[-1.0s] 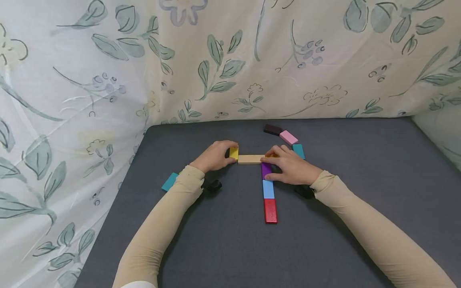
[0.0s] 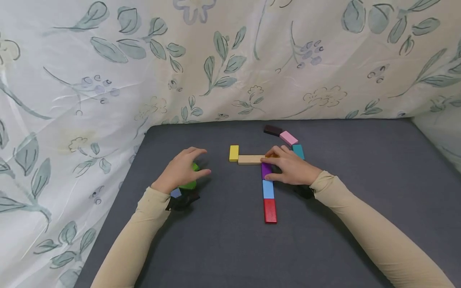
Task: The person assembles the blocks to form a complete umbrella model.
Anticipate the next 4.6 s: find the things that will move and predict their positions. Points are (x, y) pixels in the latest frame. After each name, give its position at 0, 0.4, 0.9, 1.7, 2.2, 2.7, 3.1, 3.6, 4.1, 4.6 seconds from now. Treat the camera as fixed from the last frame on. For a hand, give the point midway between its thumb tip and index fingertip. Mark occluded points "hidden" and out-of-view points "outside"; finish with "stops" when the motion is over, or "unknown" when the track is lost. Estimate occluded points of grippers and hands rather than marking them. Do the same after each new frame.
green block: (189, 185) (189, 185) (189, 184) (197, 183) (203, 174) (212, 155) (217, 151) (220, 139) (224, 134) (236, 134)
left hand: (210, 164) (195, 183) (195, 188) (203, 186) (207, 175) (215, 156) (219, 152) (223, 142) (228, 136) (240, 135)

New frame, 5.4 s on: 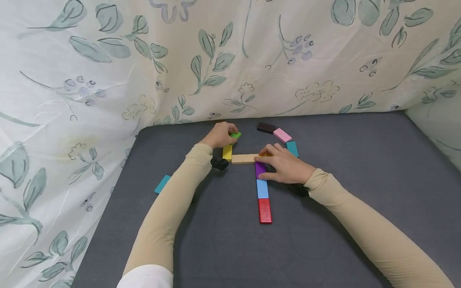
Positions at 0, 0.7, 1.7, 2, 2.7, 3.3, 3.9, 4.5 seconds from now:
left hand: (238, 136) (239, 137) (236, 135) (229, 137) (215, 159) (195, 196) (187, 204) (187, 201)

